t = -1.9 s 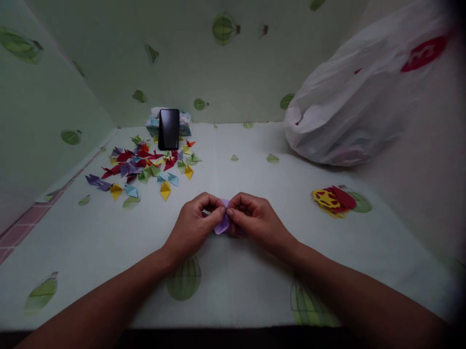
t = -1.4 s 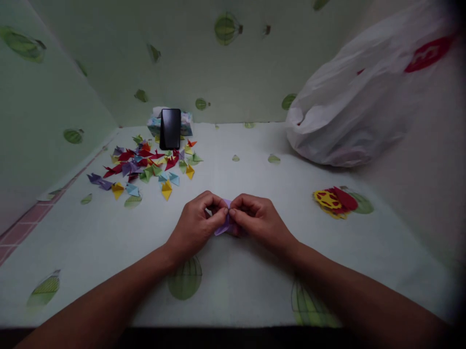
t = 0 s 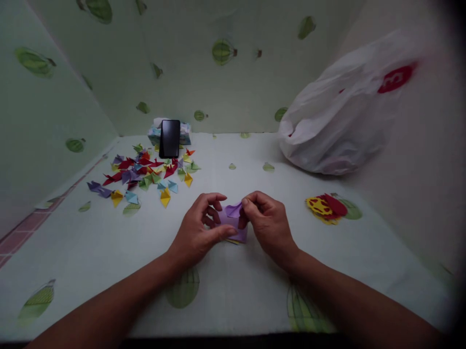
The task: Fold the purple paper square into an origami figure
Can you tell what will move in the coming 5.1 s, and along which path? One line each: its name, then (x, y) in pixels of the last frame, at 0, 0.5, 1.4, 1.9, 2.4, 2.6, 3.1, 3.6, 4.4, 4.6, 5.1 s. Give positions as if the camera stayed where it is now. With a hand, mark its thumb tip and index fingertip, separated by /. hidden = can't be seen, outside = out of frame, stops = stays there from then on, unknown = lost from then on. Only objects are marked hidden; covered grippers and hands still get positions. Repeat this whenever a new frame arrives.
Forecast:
folded purple origami paper: (234, 210) (223, 205) (220, 213) (225, 221) (227, 220) (227, 219) (229, 223) (231, 226) (228, 222) (228, 222) (229, 228)
left hand: (236, 224)/(226, 200) (224, 210)/(221, 202) (224, 218)/(223, 202) (224, 216)/(228, 213) (226, 207)/(228, 213) (227, 207)/(228, 213) (230, 213)/(229, 215) (232, 215)/(233, 216) (229, 213)/(229, 216) (231, 217)/(229, 217) (231, 218)/(229, 216)
right hand: (241, 200)/(244, 212) (234, 204)/(236, 216) (231, 205)/(234, 213) (225, 213)/(228, 216) (228, 212)/(234, 219) (229, 211)/(235, 218) (230, 212)/(237, 223) (232, 214)/(240, 226) (231, 213)/(236, 227) (231, 217)/(232, 223) (231, 217)/(234, 225)

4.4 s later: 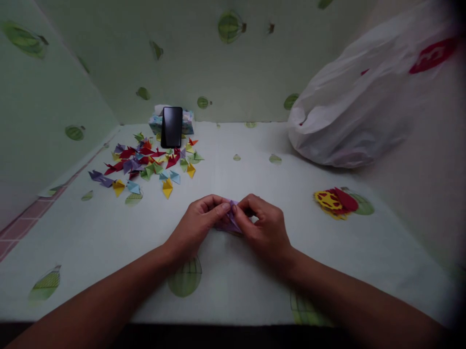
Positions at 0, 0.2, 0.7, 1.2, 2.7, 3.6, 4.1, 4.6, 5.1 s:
left hand: (233, 205)/(233, 209) (235, 209)/(233, 209) (236, 210)/(233, 208) (232, 203)/(232, 210) (233, 205)/(234, 211) (226, 206)/(223, 206) (227, 205)/(224, 206) (228, 207)/(227, 208) (229, 211)/(229, 210)
right hand: (235, 206)/(241, 220) (235, 209)/(236, 216) (235, 210)/(238, 218) (234, 210)/(236, 215) (234, 210)/(235, 215) (230, 206)/(232, 211) (226, 209)/(229, 210) (230, 208)/(236, 215) (230, 211)/(235, 211)

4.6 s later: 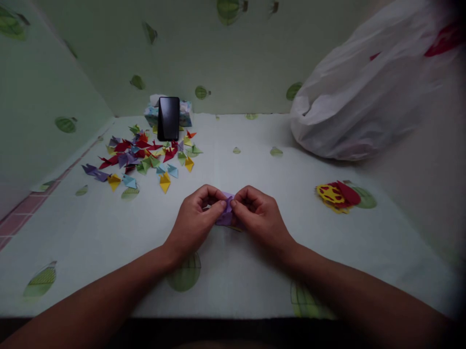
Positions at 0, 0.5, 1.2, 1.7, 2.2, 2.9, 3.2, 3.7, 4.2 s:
right hand: (229, 202)/(237, 209) (230, 205)/(235, 205) (230, 207)/(235, 208) (230, 206)/(235, 206) (230, 204)/(234, 206) (229, 201)/(236, 208) (227, 206)/(233, 207) (233, 199)/(231, 197) (229, 201)/(229, 200)

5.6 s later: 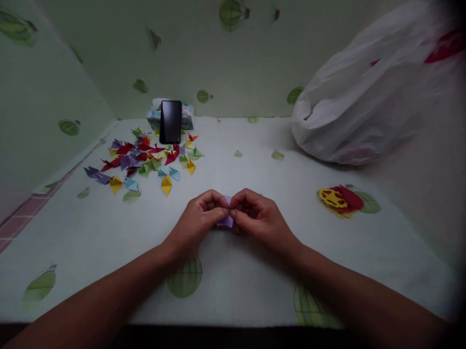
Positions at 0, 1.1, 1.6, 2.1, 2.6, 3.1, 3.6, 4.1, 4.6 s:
left hand: (230, 212)/(227, 208) (235, 208)/(228, 206) (228, 201)/(223, 203) stops

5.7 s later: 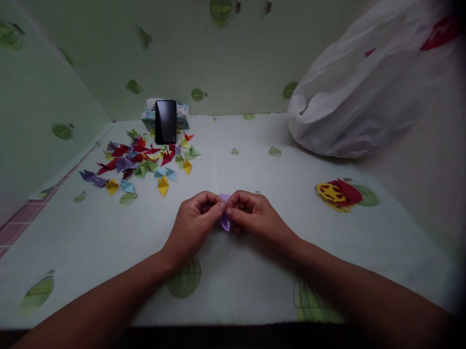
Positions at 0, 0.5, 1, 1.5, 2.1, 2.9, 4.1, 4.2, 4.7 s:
right hand: (222, 211)/(232, 214) (224, 210)/(230, 214) (227, 205)/(234, 210) (228, 210)/(234, 217) (231, 204)/(235, 212) (229, 204)/(234, 211) (227, 203)/(233, 210) stops

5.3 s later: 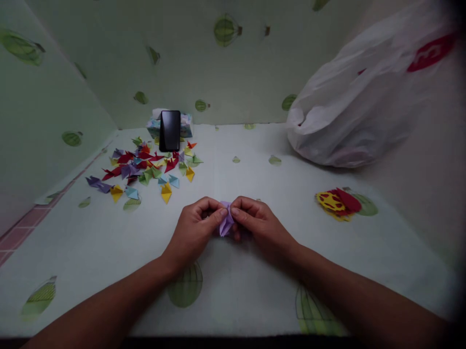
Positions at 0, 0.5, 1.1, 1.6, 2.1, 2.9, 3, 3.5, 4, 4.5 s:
folded purple origami paper: (226, 222) (225, 223) (227, 224) (229, 229) (230, 232) (228, 206) (226, 205) (226, 203) (227, 211) (231, 211)
left hand: (229, 209)/(226, 215) (230, 210)/(226, 217) (231, 209)/(228, 215) (235, 216)/(233, 222) (235, 219)/(232, 226) (233, 210)/(227, 199) (230, 207)/(225, 200) (224, 202)/(219, 194) (227, 207)/(221, 199) (230, 208)/(224, 204)
right hand: (228, 209)/(234, 220) (227, 211)/(234, 220) (227, 212)/(235, 223) (230, 211)/(235, 219) (229, 213)/(235, 220) (239, 199)/(246, 207) (236, 201)/(243, 209) (234, 204)/(241, 211) (230, 208)/(236, 212) (232, 206)/(237, 210)

